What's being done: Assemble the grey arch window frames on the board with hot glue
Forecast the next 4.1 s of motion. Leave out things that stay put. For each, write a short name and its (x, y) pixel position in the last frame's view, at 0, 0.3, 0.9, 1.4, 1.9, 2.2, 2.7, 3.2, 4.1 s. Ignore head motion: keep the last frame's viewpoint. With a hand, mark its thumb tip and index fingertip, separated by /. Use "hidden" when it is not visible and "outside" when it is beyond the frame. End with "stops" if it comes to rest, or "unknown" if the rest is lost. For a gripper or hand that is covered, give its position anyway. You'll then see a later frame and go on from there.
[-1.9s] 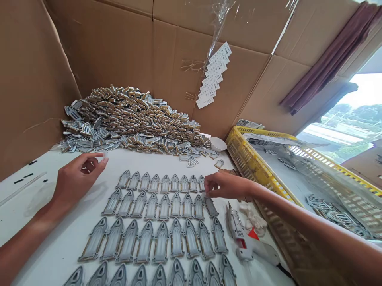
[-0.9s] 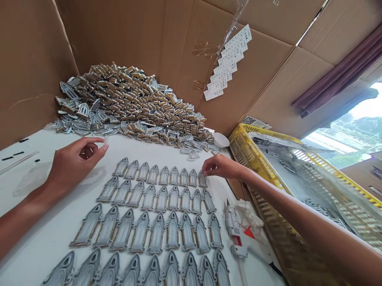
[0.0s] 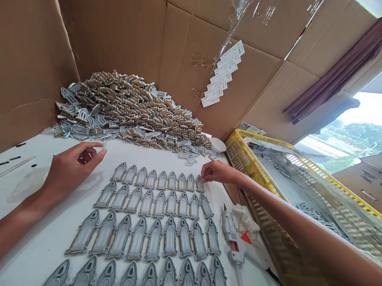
stack of small translucent panes: (104, 147) (103, 147) (104, 147) (121, 159) (155, 202) (161, 210) (160, 212) (151, 196) (150, 194)
small translucent pane: hidden hidden hidden hidden hidden hidden (166, 210) (181, 181) (191, 181)
left hand: (104, 152)/(103, 147) (103, 152)/(102, 147) (105, 152)/(103, 148) (121, 165)/(120, 161) (154, 208)/(156, 203) (156, 214)/(160, 211) (156, 217)/(160, 214) (150, 201)/(151, 198) (150, 200)/(151, 197)
right hand: (202, 182)/(202, 180) (201, 183)/(202, 179) (203, 184)/(201, 180) (201, 183)/(199, 181) (176, 199)/(173, 195) (174, 207)/(173, 203) (174, 209)/(172, 209) (183, 180)/(185, 179) (197, 178)/(193, 179)

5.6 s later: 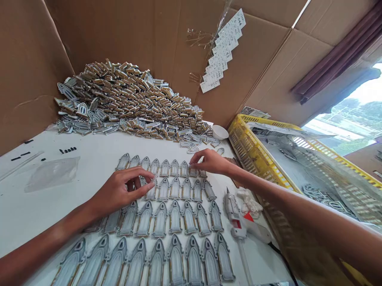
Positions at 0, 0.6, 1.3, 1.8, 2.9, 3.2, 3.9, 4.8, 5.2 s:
stack of small translucent panes: (154, 180) (160, 187) (159, 185) (158, 180) (141, 165) (139, 166) (143, 165) (149, 173) (153, 179)
small translucent pane: hidden hidden (165, 186) (165, 192) (164, 191) (164, 191) (183, 171) (183, 172) hidden
left hand: (154, 184)/(154, 183) (160, 191)/(163, 192) (161, 189)/(162, 189) (159, 185)/(160, 185) (143, 169)/(146, 170) (141, 165)/(144, 169) (147, 168)/(147, 170) (150, 176)/(150, 180) (154, 182)/(153, 185)
right hand: (191, 167)/(189, 167) (169, 196)/(159, 178) (170, 193)/(160, 178) (172, 195)/(169, 190) (151, 269)/(152, 257) (164, 197)/(163, 191) (183, 167)/(183, 167) (183, 169)/(183, 169) (171, 172)/(168, 164)

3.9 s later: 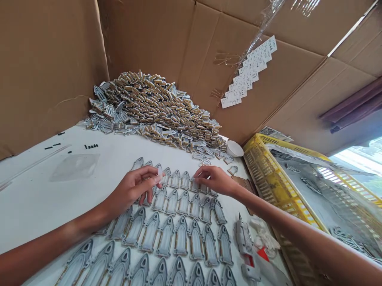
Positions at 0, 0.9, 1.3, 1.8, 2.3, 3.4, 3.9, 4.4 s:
stack of small translucent panes: (160, 173) (164, 181) (167, 189) (169, 193) (170, 191) (168, 188) (162, 176) (164, 181)
small translucent pane: hidden hidden hidden hidden (172, 191) (182, 186) (187, 175) (186, 181)
left hand: (164, 177)/(162, 178) (166, 186)/(163, 188) (169, 193)/(165, 194) (171, 198)/(170, 198) (171, 199)/(171, 198) (168, 190)/(168, 190) (165, 182)/(163, 181) (165, 186)/(164, 184)
right hand: (196, 180)/(195, 180) (195, 181)/(194, 181) (184, 184)/(182, 175) (178, 197)/(172, 190) (179, 198)/(168, 188) (185, 184)/(186, 185) (190, 172)/(189, 175) (190, 177)/(186, 177)

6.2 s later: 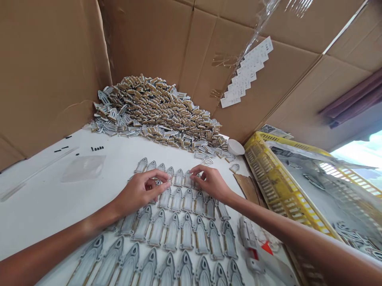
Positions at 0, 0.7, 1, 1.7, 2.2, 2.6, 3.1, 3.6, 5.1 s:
small translucent pane: hidden hidden hidden hidden (172, 220) (181, 189) (177, 176) (178, 178) (178, 180)
right hand: (193, 177)/(189, 174) (190, 176)/(188, 172) (184, 186)/(183, 181) (177, 219)/(173, 207) (177, 226)/(170, 218) (184, 190)/(179, 191) (181, 174)/(179, 175) (180, 176)/(180, 174) (181, 182)/(178, 179)

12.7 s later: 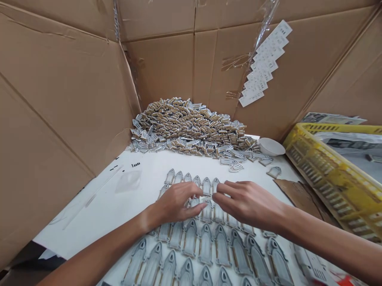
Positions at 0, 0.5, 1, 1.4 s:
left hand: (204, 203)/(202, 201) (203, 207)/(209, 205) stops

